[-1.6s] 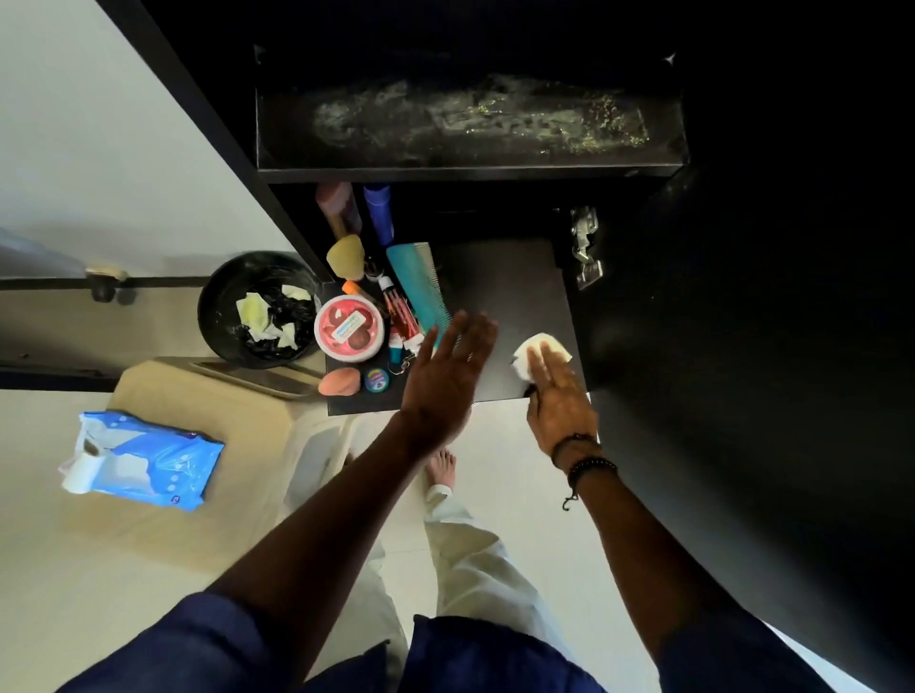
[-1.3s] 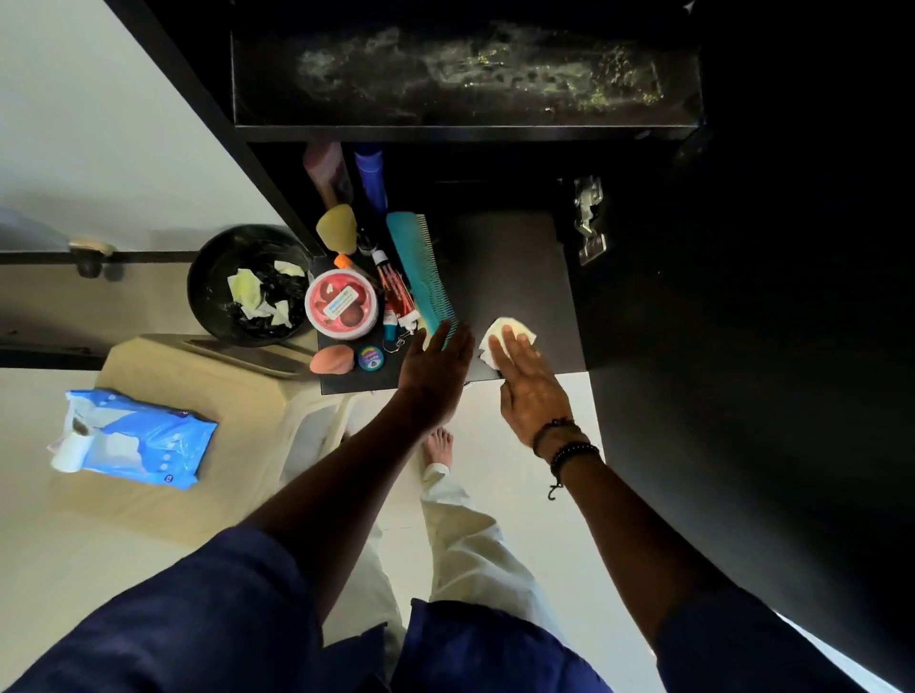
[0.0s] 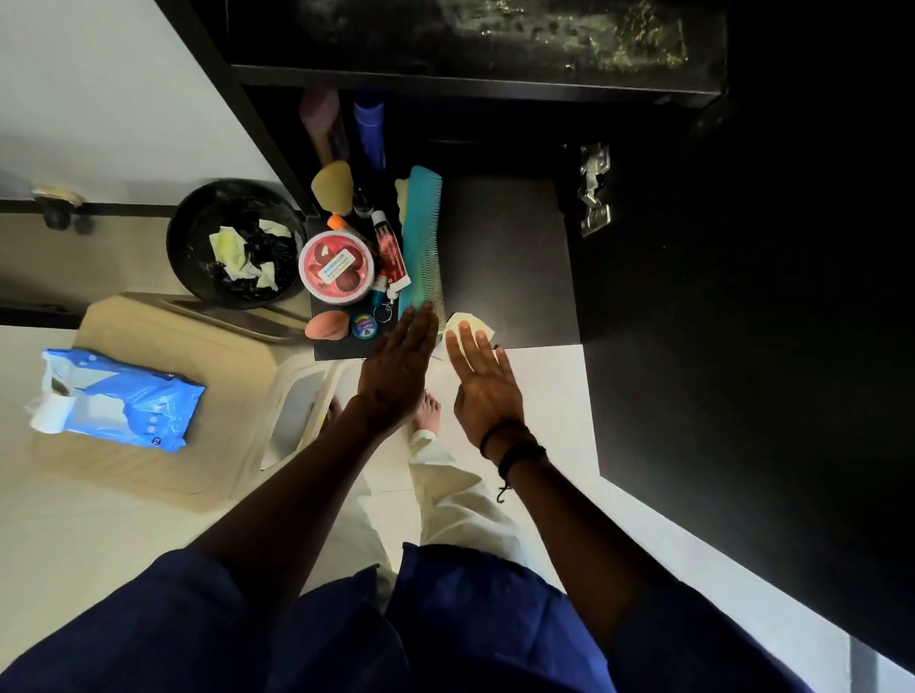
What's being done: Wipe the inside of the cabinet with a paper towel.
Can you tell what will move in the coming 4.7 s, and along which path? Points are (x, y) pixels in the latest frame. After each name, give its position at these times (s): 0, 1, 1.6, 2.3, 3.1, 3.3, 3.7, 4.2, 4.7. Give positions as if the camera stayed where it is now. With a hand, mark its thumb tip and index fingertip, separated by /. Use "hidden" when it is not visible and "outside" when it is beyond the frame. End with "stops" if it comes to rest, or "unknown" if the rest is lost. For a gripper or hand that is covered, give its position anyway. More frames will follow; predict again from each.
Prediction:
white paper towel: (466, 333) (465, 334) (480, 339) (543, 314) (503, 153) (461, 165) (543, 180) (479, 301) (467, 115)
left hand: (407, 365)/(430, 317) (414, 354)/(437, 303) (414, 358)/(437, 306) (425, 354)/(442, 297) (430, 334)/(429, 277) (431, 332)/(428, 275) (428, 334)/(428, 273) (423, 373)/(432, 304) (404, 280)/(417, 200)
right hand: (465, 381)/(456, 340) (467, 380)/(460, 349) (468, 387)/(475, 345) (527, 350)/(539, 319) (490, 178)/(501, 155) (450, 200)/(445, 162) (514, 210)/(543, 172) (484, 326)/(471, 311) (470, 122)/(482, 77)

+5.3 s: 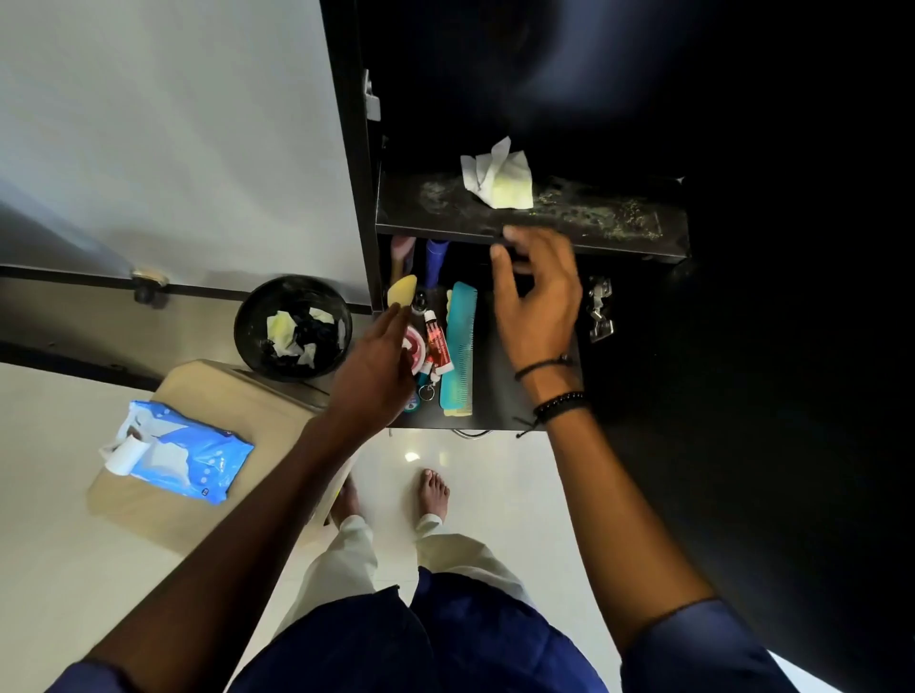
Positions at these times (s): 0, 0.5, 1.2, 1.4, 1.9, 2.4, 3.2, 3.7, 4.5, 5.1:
round white jar with red label: (413, 349) (413, 349) (419, 351) (416, 352) (421, 362) (553, 342) (556, 332) stops
peach-capped bottle: (383, 397) (389, 396) (522, 337) (545, 341) (556, 353) (585, 359) stops
orange lip balm stick: (401, 320) (401, 320) (401, 320) (401, 320) (401, 320) (401, 320) (395, 335) (390, 344) (528, 374) (547, 361)
small white tube with teal cap: (426, 371) (426, 371) (426, 371) (426, 371) (426, 371) (426, 371) (426, 371) (426, 371) (426, 371) (453, 348)
left hand: (410, 362)/(405, 301) (394, 408)/(390, 377) (442, 381)/(403, 323) (432, 401)/(406, 319) (426, 404)/(413, 332) (532, 370)/(546, 320) (423, 345)/(400, 332) (407, 352)/(378, 363) (484, 382)/(485, 369) (447, 363)/(421, 351)
right hand: (502, 251)/(509, 234) (419, 399)/(417, 363) (500, 354)/(521, 342) (525, 355)/(546, 345) (538, 363)/(557, 356) (566, 368)/(573, 362) (517, 379)/(528, 392) (439, 366)/(456, 350) (510, 377)/(514, 381) (490, 386)/(501, 384)

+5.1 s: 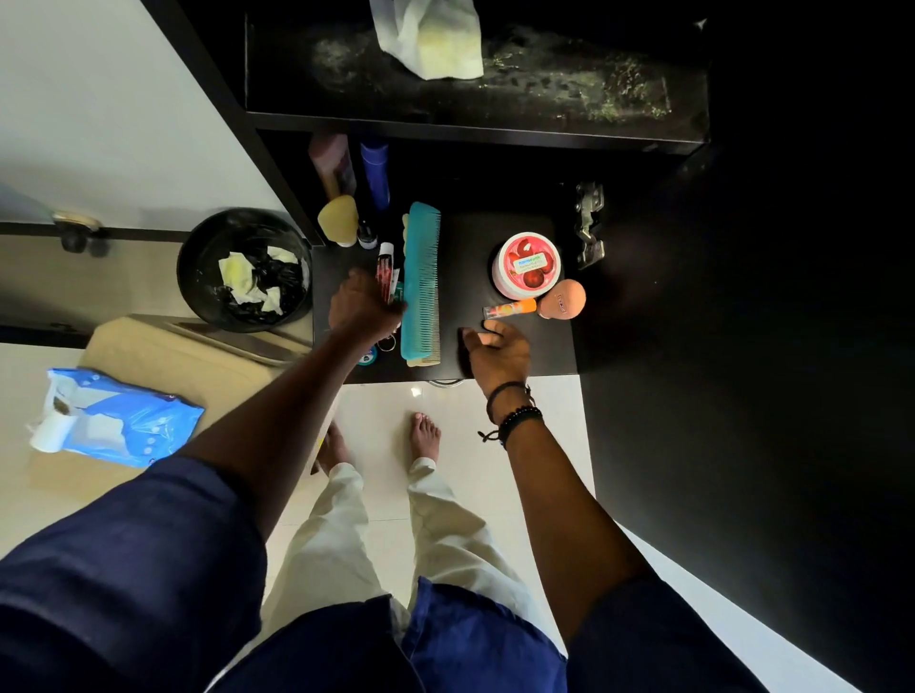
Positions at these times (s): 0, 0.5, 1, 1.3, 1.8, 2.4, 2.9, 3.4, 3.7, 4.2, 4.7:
red toothpaste tube: (385, 267) (424, 257) (451, 221) (482, 210) (504, 200) (528, 189) stops
small white tube with teal cap: (408, 287) (435, 261) (459, 259) (493, 239) (505, 229) (518, 219) stops
teal comb: (420, 281) (420, 281) (420, 281) (420, 281) (420, 281) (419, 278) (412, 276) (467, 258) (465, 251) (462, 261) (462, 261)
pale yellow comb: (427, 356) (427, 356) (427, 356) (427, 356) (427, 356) (422, 357) (427, 260) (483, 245) (483, 250) (487, 267) (487, 267)
small blue balm jar: (367, 354) (367, 354) (367, 354) (367, 354) (367, 354) (366, 350) (378, 340) (409, 327) (423, 320) (458, 327) (515, 330)
green and orange keychain: (390, 332) (390, 332) (390, 332) (390, 332) (390, 332) (390, 332) (390, 332) (421, 294) (437, 288) (434, 301) (441, 288)
left hand: (406, 305)/(375, 292) (432, 282)/(423, 264) (447, 243)/(449, 240) (446, 229)/(429, 208) (398, 279)/(382, 277) (383, 368)/(360, 319) (385, 354)/(379, 319) (418, 340)/(413, 292) (446, 326)/(440, 297) (447, 338)/(437, 284) (434, 306)/(428, 304)
right hand: (458, 330)/(473, 326) (430, 270)/(425, 268) (453, 238)/(448, 235) (479, 213)/(478, 220) unknown

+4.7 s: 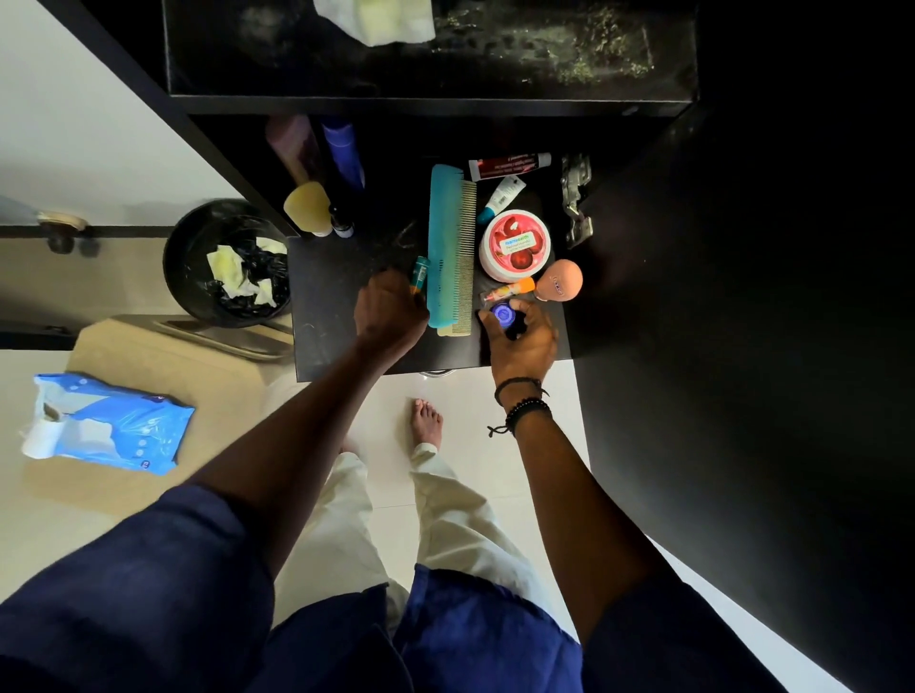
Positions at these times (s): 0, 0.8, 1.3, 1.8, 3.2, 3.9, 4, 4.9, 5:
teal comb: (446, 246) (462, 242) (464, 241) (470, 243) (457, 172) stops
pale yellow comb: (463, 264) (477, 266) (472, 259) (477, 264) (470, 319) stops
green and orange keychain: (419, 276) (522, 317) (529, 312) (530, 320) hidden (533, 323) stops
small dark bottle: (342, 223) (342, 223) (342, 223) (342, 223) (410, 199) (539, 181) (537, 183) (533, 189) hidden
yellow-capped bottle: (309, 207) (309, 207) (309, 207) (309, 207) (332, 197) (468, 151) (471, 148) (440, 144) (436, 147)
left hand: (417, 294)/(411, 292) (464, 309)/(453, 259) (467, 319)/(473, 263) (461, 314)/(473, 273) (315, 217)/(317, 176) (447, 157)/(448, 142) (449, 151)/(449, 136) (417, 146)/(411, 153) (411, 149)/(406, 152)
right hand: (483, 310)/(505, 308) (513, 325)/(533, 304) (524, 338)/(541, 300) (522, 332)/(538, 304) (403, 194)/(411, 182) (554, 181)/(555, 176) (554, 183)/(554, 173) (533, 195)/(546, 175) (518, 185)/(534, 169)

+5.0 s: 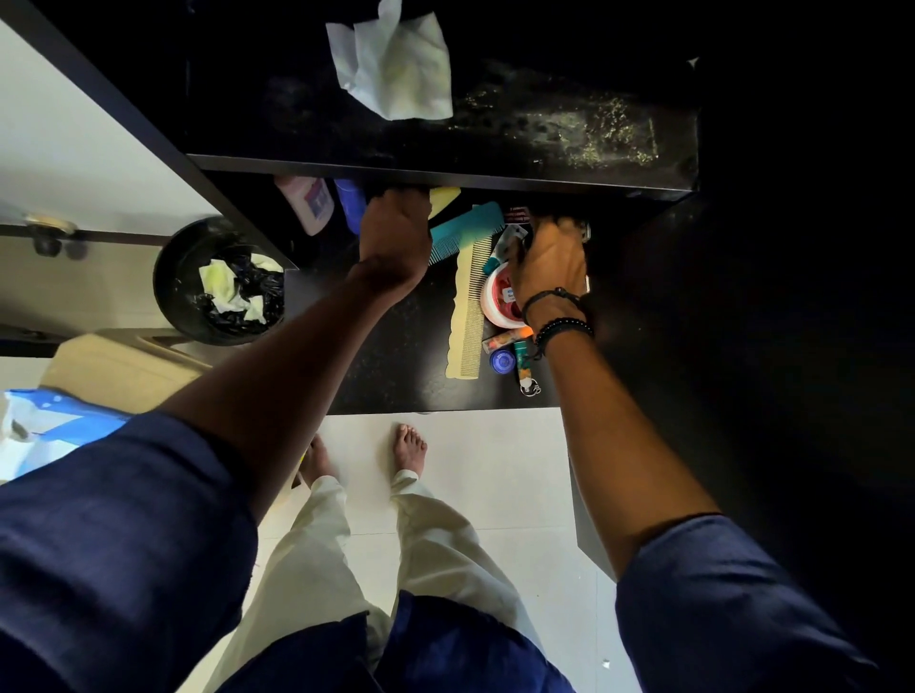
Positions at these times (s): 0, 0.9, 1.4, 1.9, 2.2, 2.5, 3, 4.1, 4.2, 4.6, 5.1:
white paper towel: (393, 66) (393, 66) (393, 66) (393, 66) (393, 66) (393, 66) (393, 66) (393, 66) (393, 66) (398, 56) (433, 304)
teal comb: (456, 234) (466, 293) (470, 285) stops
yellow-capped bottle: (442, 199) (456, 207) (449, 201) (462, 194) stops
blue lotion bottle: (350, 204) (350, 204) (350, 204) (349, 206) (367, 214) (395, 235) (461, 240) (423, 252) (424, 255) (404, 291) (390, 295)
pink lotion bottle: (306, 201) (306, 201) (306, 201) (302, 180) (335, 189) (364, 197) (442, 216) (419, 207) stops
left hand: (417, 200)/(412, 200) (458, 305)/(457, 282) (425, 286)/(425, 257) (338, 227)/(310, 164) (340, 211)/(337, 189) (370, 209)/(368, 188) (433, 238)/(433, 192) (404, 247)/(403, 192) (410, 255)/(404, 204) (398, 286)/(389, 221) (349, 300)/(362, 257)
right hand: (519, 240)/(536, 225) (463, 204)/(472, 180) (454, 193)/(472, 182) (360, 220)/(359, 179) (353, 210)/(364, 188) (396, 226)/(406, 196) (463, 228)/(478, 215) (425, 189)/(449, 188) (411, 148)/(449, 132) (395, 105)/(417, 112) (431, 329)/(438, 331)

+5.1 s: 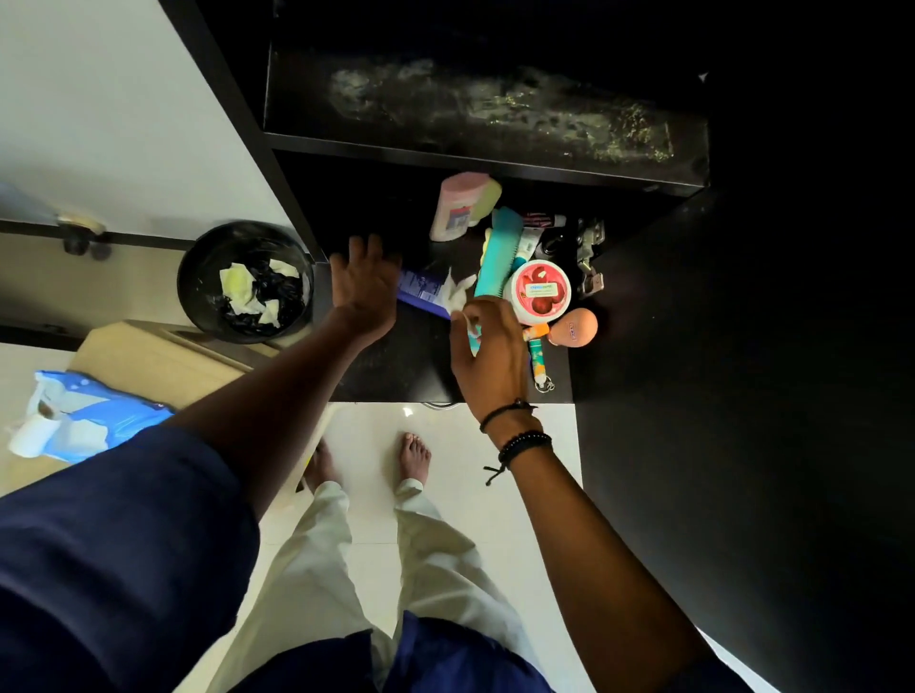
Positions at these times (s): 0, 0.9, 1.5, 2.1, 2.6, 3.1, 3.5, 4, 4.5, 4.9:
white paper towel: (457, 294) (441, 337) (424, 351) (443, 275) (401, 275) (384, 347) (362, 297) (354, 306) (356, 317) (404, 311)
blue lotion bottle: (415, 289) (534, 233) (520, 242) stops
left hand: (376, 291)/(390, 253) (517, 240)/(513, 212) (462, 262)/(465, 242) (345, 302)/(358, 280) (318, 328)/(316, 299) (314, 350)/(307, 301) (299, 355)/(298, 319) (274, 366)/(280, 348) (273, 359)/(279, 350) (282, 337)/(293, 331)
right hand: (457, 315)/(464, 317) (443, 334)/(448, 332) (433, 366)/(436, 346) (409, 307)/(437, 294) (376, 317)/(396, 287) (356, 398)/(372, 353) (322, 337)/(356, 297) (301, 359)/(339, 317) (313, 353)/(351, 315) (362, 343)/(395, 311)

